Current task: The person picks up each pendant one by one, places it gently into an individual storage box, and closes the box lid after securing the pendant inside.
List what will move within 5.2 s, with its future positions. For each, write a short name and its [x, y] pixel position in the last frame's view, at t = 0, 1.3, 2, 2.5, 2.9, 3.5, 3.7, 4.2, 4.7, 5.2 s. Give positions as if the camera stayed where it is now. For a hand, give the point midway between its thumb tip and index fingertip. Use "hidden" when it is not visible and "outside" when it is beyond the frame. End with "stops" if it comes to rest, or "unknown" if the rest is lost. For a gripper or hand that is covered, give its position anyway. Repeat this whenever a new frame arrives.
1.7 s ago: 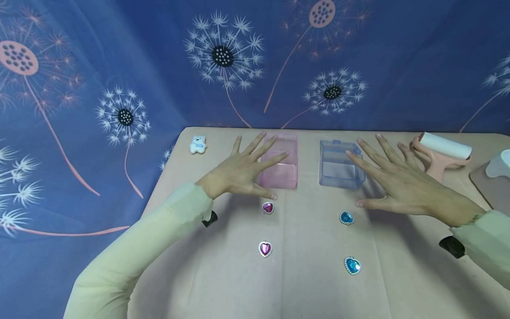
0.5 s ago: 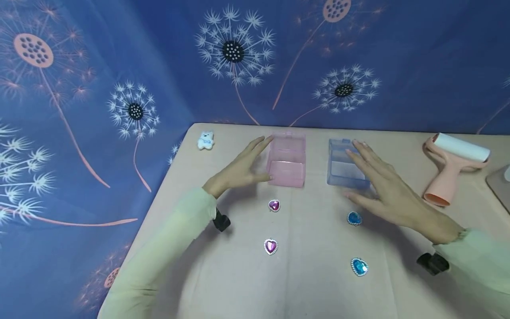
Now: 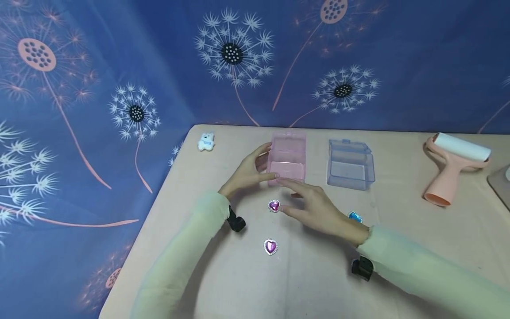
pink heart pendant: [274, 206] [279, 203] [289, 159] [282, 160] [277, 164] [278, 167] [279, 167] [279, 169] stops
right hand: [284, 194] [281, 207] [292, 162] [284, 162] [280, 168] [283, 172] [284, 173] [283, 171] [280, 181] [271, 240]

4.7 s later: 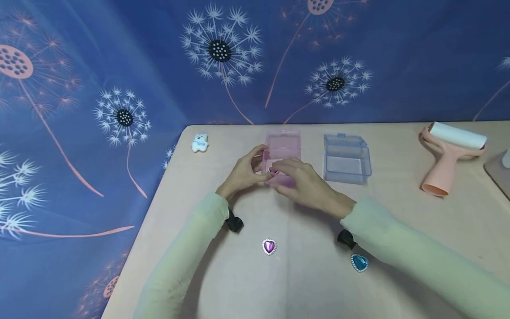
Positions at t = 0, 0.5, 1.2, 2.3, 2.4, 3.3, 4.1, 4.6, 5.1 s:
pink heart pendant: [269, 246] [269, 246] [269, 246] [283, 183] [287, 173] [285, 163] [287, 168] stops
right hand: [275, 180] [267, 240] [273, 255] [283, 188] [287, 177] [288, 167] [293, 171] [294, 170] [289, 168]

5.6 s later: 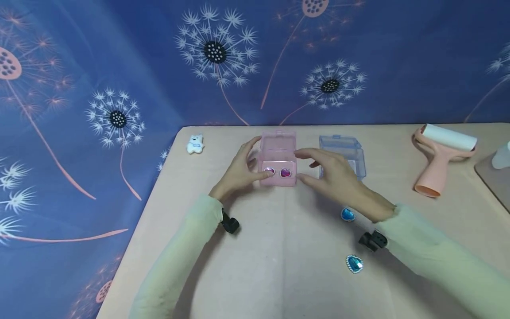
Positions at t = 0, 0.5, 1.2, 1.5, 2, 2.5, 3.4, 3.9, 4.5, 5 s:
blue heart pendant: [347, 214] [347, 214] [351, 215] [351, 215] [357, 206] [361, 184] [352, 154] [339, 156] [333, 165] [331, 166]
left hand: [273, 155] [342, 157] stops
right hand: [303, 165] [357, 194] [355, 218] [355, 218] [362, 209] [367, 185] [357, 154] [344, 157] [340, 165] [338, 168]

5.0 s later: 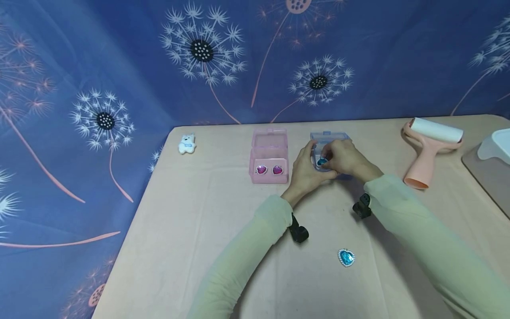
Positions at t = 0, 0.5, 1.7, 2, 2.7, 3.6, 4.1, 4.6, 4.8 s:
blue heart pendant: [346, 258] [346, 258] [347, 258] [346, 259] [353, 232] [357, 152] [338, 154] [336, 160] [335, 162]
right hand: [329, 164] [331, 159] [348, 262] [349, 264] [358, 238] [361, 154] [343, 155] [342, 162] [342, 163]

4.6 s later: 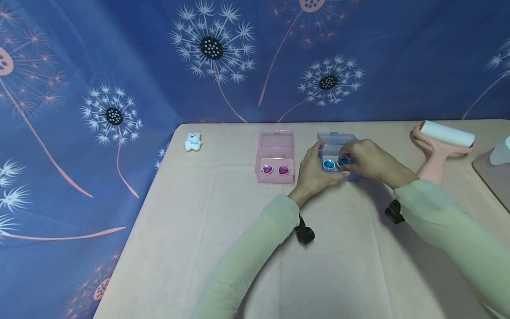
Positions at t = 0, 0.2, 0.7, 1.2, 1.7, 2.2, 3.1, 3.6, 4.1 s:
right hand: [350, 163] [350, 165] [349, 167] [361, 131] unknown

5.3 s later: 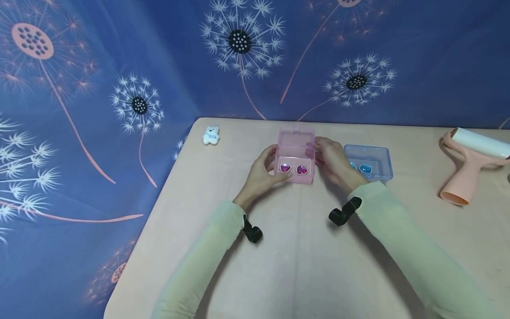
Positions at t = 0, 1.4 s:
right hand: [322, 138] [308, 157]

